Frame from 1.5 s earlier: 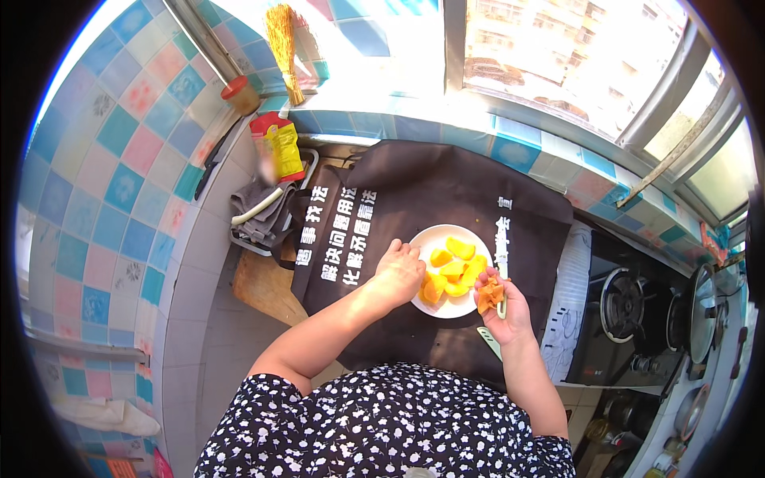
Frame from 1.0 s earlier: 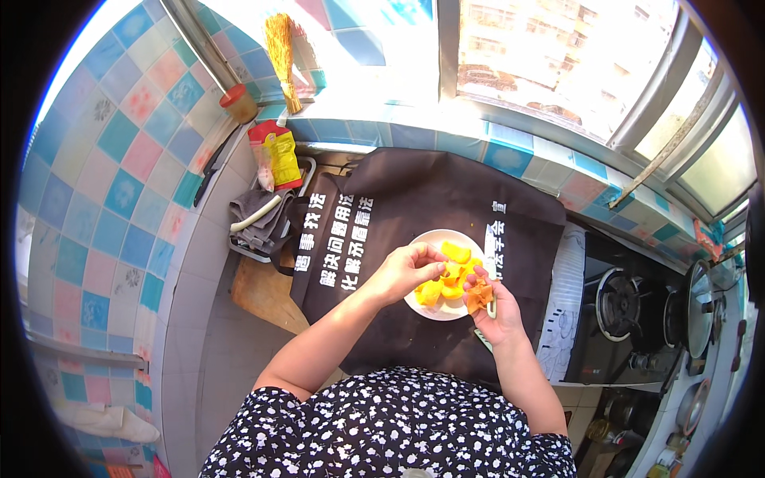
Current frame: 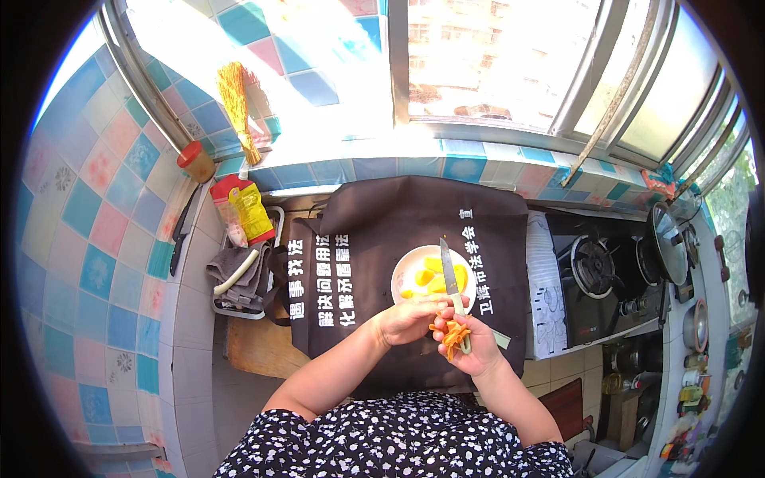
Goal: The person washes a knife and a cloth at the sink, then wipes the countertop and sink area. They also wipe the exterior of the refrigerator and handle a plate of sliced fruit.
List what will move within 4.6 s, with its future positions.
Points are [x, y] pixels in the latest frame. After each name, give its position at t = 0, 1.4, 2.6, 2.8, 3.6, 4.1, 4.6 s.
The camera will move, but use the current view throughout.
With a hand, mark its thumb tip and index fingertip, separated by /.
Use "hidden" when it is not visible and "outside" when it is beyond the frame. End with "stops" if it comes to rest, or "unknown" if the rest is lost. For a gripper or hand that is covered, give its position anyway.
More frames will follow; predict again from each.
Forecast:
paring knife with pale green handle: [453, 287] outside outside outside outside outside outside
handful of orange fruit peels: [454, 338] outside outside outside outside hidden hidden
left hand: [445, 302]/[463, 304] outside outside outside outside outside outside
right hand: [460, 314]/[447, 315] outside outside outside outside unknown

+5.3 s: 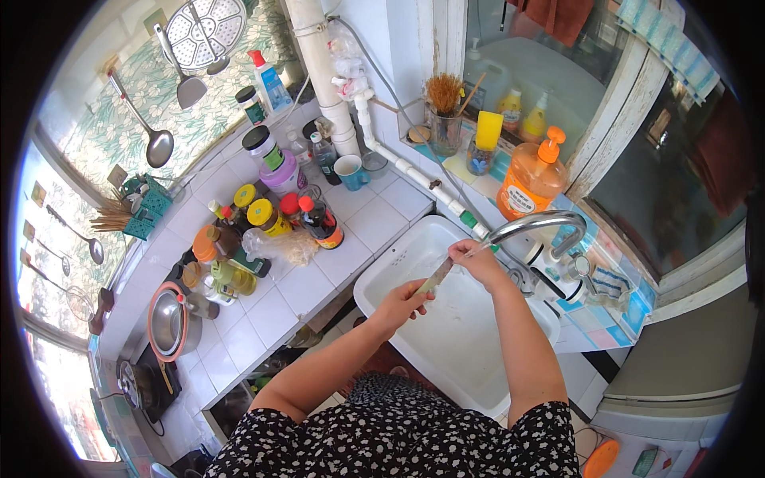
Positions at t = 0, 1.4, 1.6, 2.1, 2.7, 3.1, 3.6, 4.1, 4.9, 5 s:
paring knife with pale green handle: [433, 280] [425, 269] [435, 275] [438, 285] [455, 276] [418, 254] [452, 279] [478, 301] [483, 297] [477, 297]
left hand: [427, 295]/[433, 287] [415, 278]/[416, 284] [425, 283]/[427, 292] [430, 289]/[429, 296] [437, 251]/[443, 257] [398, 231]/[399, 237] [453, 268]/[445, 267] [483, 294]/[478, 290] [476, 287]/[473, 285] [464, 282]/[461, 282]
right hand: [450, 254]/[451, 253] [461, 260]/[461, 261] [442, 271]/[443, 272] [465, 266]/[459, 275] [479, 293]/[475, 293] [454, 274]/[445, 273] [493, 280]/[487, 280] [582, 277]/[587, 273] [563, 274]/[565, 281] [548, 291]/[541, 294]

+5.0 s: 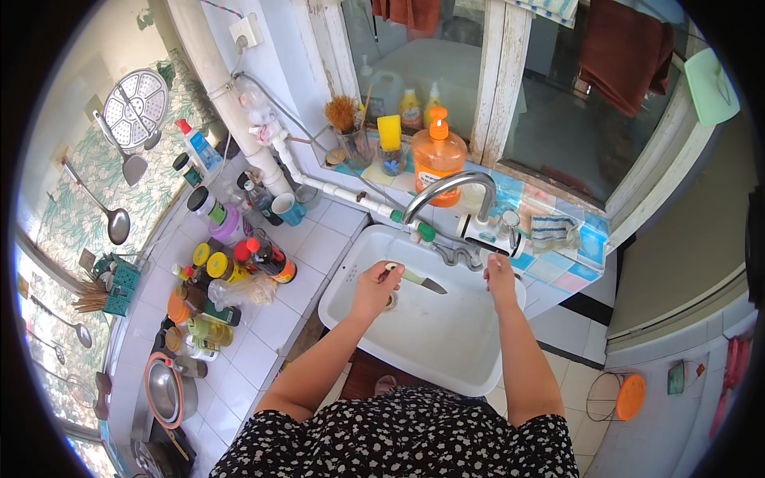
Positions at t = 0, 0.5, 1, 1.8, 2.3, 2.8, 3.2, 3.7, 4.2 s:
paring knife with pale green handle: [418, 280] [399, 281] [402, 319] hidden hidden hidden hidden hidden outside
left hand: [401, 269]/[400, 270] [390, 275]/[386, 272] [413, 301]/[407, 295] outside unknown
right hand: [489, 254]/[487, 261] [460, 314]/[464, 312] [447, 364]/[463, 358] outside unknown

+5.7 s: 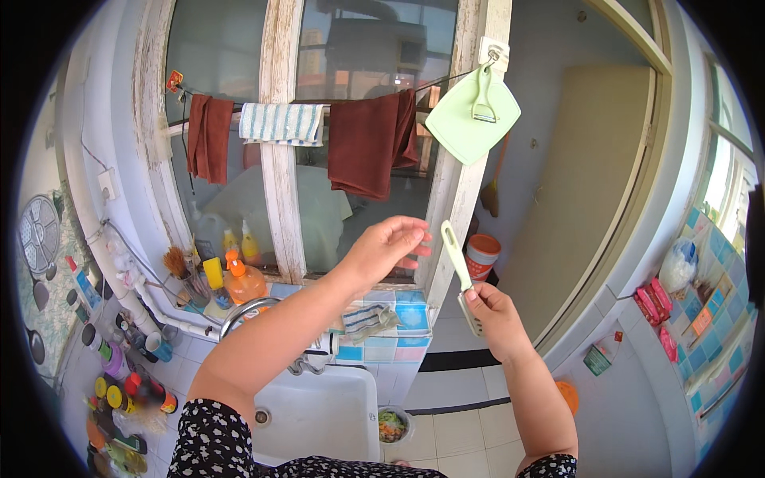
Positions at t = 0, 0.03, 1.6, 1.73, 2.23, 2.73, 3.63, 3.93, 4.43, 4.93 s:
paring knife with pale green handle: [461, 270] [471, 263] [502, 94] [499, 90] [478, 112] [478, 112] [478, 112] [478, 112] [478, 112] hidden
pale green knife sheath: [471, 311] [478, 302] [514, 125] [509, 120] [471, 136] [471, 136] [471, 136] [471, 136] [471, 136] hidden
blue and white striped cloth: [368, 320] [368, 320] [368, 320] [368, 320] [368, 320] [368, 320] [368, 320] [367, 319] [390, 368] outside
pale green vegetable peeler: [484, 96] [484, 96] [477, 61] [476, 64] [490, 85] [489, 100] [489, 100] [489, 100] hidden hidden
left hand: [423, 233]/[430, 230] [426, 218]/[432, 215] [470, 65]/[470, 74] [469, 70]/[469, 79] [486, 88]/[481, 96] [447, 138]/[446, 146] [324, 419]/[326, 415] [303, 432]/[307, 429] [334, 408]/[342, 402] outside
right hand: [471, 292]/[463, 300] [480, 281]/[473, 289] [502, 106]/[491, 106] [497, 101]/[486, 101] [485, 138]/[479, 131] [470, 213]/[462, 207] [373, 371]/[366, 363] [376, 340]/[369, 325] [416, 354]/[405, 349] outside

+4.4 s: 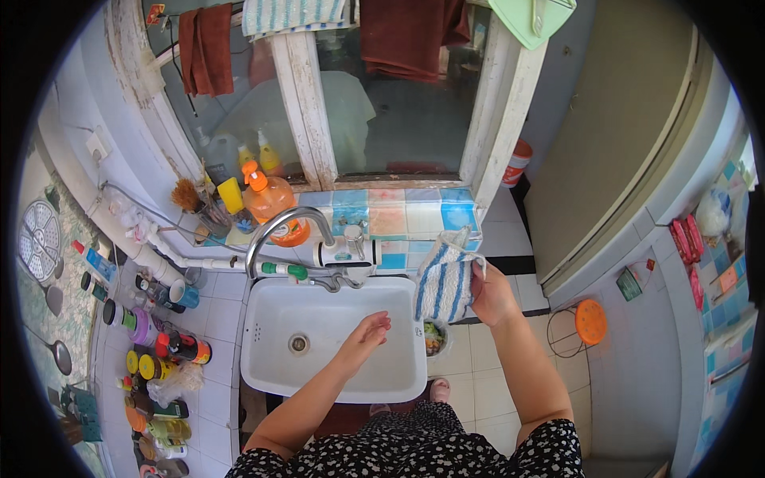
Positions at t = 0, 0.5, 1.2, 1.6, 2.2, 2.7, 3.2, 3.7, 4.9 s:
blue and white striped cloth: [446, 277] [563, 463] hidden outside hidden outside hidden hidden outside
left hand: [382, 329]/[389, 321] [568, 440]/[569, 450] outside outside outside outside outside unknown
right hand: [474, 260]/[460, 255] [576, 461]/[573, 451] unknown

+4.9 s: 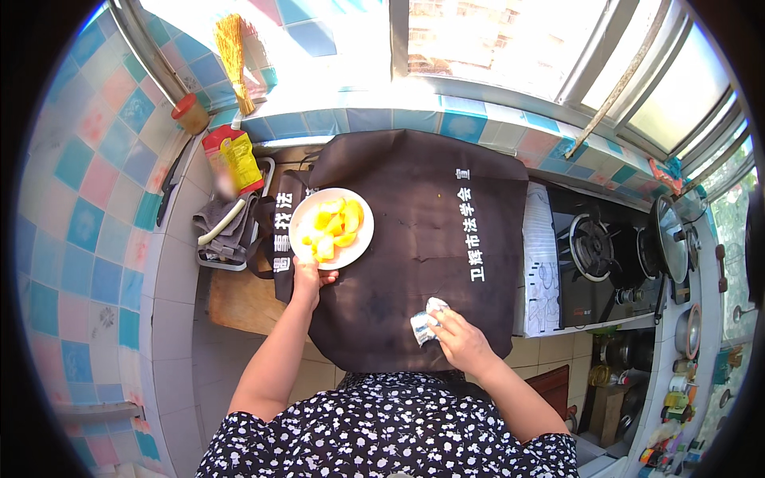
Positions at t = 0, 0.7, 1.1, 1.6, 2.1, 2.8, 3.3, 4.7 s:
white plate of sliced fruit: [331, 228] [391, 275] [350, 226] [324, 224] [326, 225] [319, 232] [311, 231] [311, 231]
blue and white striped cloth: [428, 321] [421, 211] [470, 204] [453, 205] [410, 231] [375, 217] [377, 245] [433, 265]
left hand: [314, 251]/[315, 249] [356, 300]/[358, 285] [332, 257]/[330, 248] [306, 253]/[305, 248] [308, 256]/[308, 255] [293, 261]/[292, 257] [291, 275]/[282, 264] [433, 291]/[435, 261]
right hand: [454, 332]/[445, 320] [435, 217]/[424, 203] [482, 216]/[477, 200] [463, 214]/[455, 198] [426, 243]/[413, 231] [391, 227]/[377, 218] [399, 255]/[386, 244] [487, 207]/[494, 202]

